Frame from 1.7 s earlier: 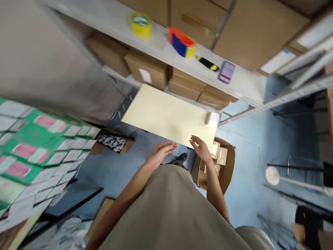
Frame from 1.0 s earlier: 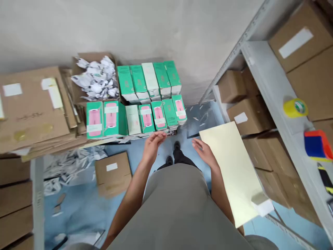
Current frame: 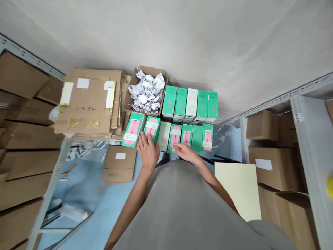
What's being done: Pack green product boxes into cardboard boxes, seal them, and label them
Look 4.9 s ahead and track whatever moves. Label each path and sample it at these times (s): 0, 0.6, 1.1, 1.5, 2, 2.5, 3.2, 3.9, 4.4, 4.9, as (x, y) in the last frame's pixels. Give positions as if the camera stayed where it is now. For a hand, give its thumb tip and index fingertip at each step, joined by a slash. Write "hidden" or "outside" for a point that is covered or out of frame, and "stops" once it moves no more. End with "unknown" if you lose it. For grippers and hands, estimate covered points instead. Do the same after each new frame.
green product box with pink bottle picture: (151, 129) (147, 129) (208, 173) (263, 232) outside outside outside outside outside outside
left hand: (157, 143)/(149, 133) (154, 141)/(148, 129) (199, 170)/(199, 159) (244, 220)/(242, 197) (278, 248)/(264, 232) (286, 244)/(283, 221) (294, 237)/(283, 223) (276, 239)/(272, 215) (269, 246)/(258, 225) (269, 246)/(259, 222)
right hand: (171, 150)/(169, 147) (168, 147)/(169, 144) (209, 176)/(212, 162) (254, 226)/(246, 203) outside/(288, 244) outside/(278, 248) outside/(268, 236) (266, 236)/(269, 229) outside/(269, 232) outside/(277, 237)

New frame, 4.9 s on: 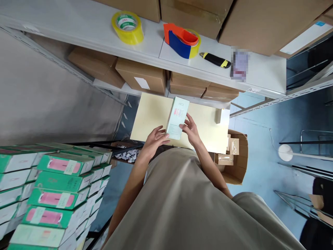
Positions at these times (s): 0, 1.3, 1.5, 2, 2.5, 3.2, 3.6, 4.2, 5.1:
green product box with pink bottle picture: (177, 118) (172, 124) (172, 125) (169, 127) (170, 128) (172, 125) (169, 135) (172, 127) (181, 125)
left hand: (170, 135)/(165, 127) (156, 138)/(160, 135) (159, 138)/(161, 134) (156, 140)/(160, 138) (158, 139)/(159, 136) (160, 137)/(163, 137) (159, 129)/(161, 128) (166, 130)/(160, 130) (176, 135)/(176, 135)
right hand: (178, 124)/(183, 111) (176, 125)/(177, 111) (174, 126)/(181, 108) (180, 121)/(180, 106) (180, 119)/(181, 108) (169, 127)/(175, 115) (167, 147)/(166, 139) (184, 113)/(183, 123) (185, 112)/(181, 119)

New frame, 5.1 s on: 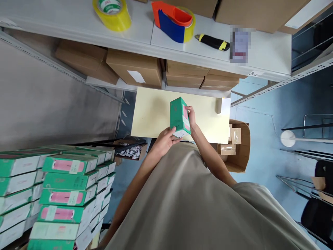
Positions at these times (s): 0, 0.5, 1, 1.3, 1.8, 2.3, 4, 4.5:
green product box with pink bottle picture: (180, 117) (174, 115) (172, 117) (171, 117) (170, 116) (161, 115) hidden (145, 103)
left hand: (176, 127)/(176, 128) (174, 135)/(165, 121) (158, 129)/(164, 127) (165, 133)/(162, 126) (169, 136)/(163, 128) (153, 127)/(161, 127) (118, 148)/(123, 145) outside
right hand: (184, 103)/(180, 110) (181, 101)/(177, 99) (179, 101)/(179, 100) (180, 101)/(178, 102) (184, 99)/(175, 104) (168, 102)/(168, 100) unknown

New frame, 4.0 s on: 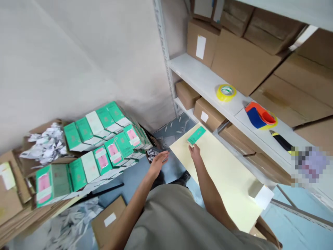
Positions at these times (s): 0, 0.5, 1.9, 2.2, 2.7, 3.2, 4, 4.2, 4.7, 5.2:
brown cardboard box marked 1-3-57: (8, 191) (8, 191) (37, 136) (126, 146) (199, 163) (215, 164) (214, 164) (216, 164) (214, 162) (216, 164)
left hand: (168, 154)/(168, 153) (68, 182)/(82, 176) outside (85, 171)/(90, 165) (183, 152)/(183, 148) unknown

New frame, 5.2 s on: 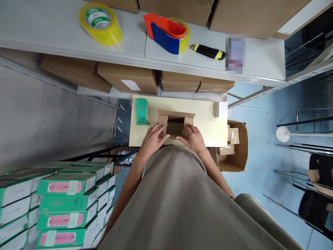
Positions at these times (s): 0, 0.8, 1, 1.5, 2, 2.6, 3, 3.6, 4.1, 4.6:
orange and blue tape dispenser: (166, 33) (166, 33) (166, 33) (166, 33) (166, 33) (166, 33) (166, 33) (164, 35) (172, 113) (171, 127)
left hand: (167, 135)/(165, 125) (161, 125)/(162, 124) (161, 123)/(155, 117) (161, 121)/(165, 123) (159, 121)/(158, 121) (164, 122)/(160, 121) (157, 90)/(159, 87) (156, 80)/(161, 79) (168, 129)/(166, 126) (167, 136)/(166, 134)
right hand: (178, 135)/(182, 126) (190, 127)/(190, 125) (190, 124)/(194, 121) (192, 120)/(182, 125) (186, 116)/(184, 117) (188, 121)/(189, 117) (180, 82)/(179, 73) (167, 52)/(169, 35) (170, 126)/(171, 120) (167, 134)/(169, 134)

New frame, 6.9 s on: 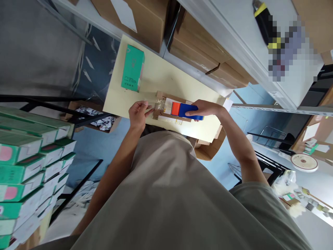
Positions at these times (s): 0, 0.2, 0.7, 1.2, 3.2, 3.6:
brown cardboard box marked 1-3-57: (172, 110) (172, 110) (172, 110) (172, 110) (180, 113) (179, 114)
orange and blue tape dispenser: (186, 111) (185, 110) (185, 111) (189, 115) (203, 122) (203, 122)
left hand: (148, 101)/(145, 105) (149, 98)/(146, 103) (154, 101)/(152, 101) (160, 102)/(157, 103) (163, 103)/(161, 103) (166, 103)/(159, 105)
right hand: (184, 117)/(193, 118) (181, 116)/(191, 117) (182, 117)/(191, 117) (185, 121)/(194, 123) (187, 114)/(189, 110) (187, 112)/(192, 112)

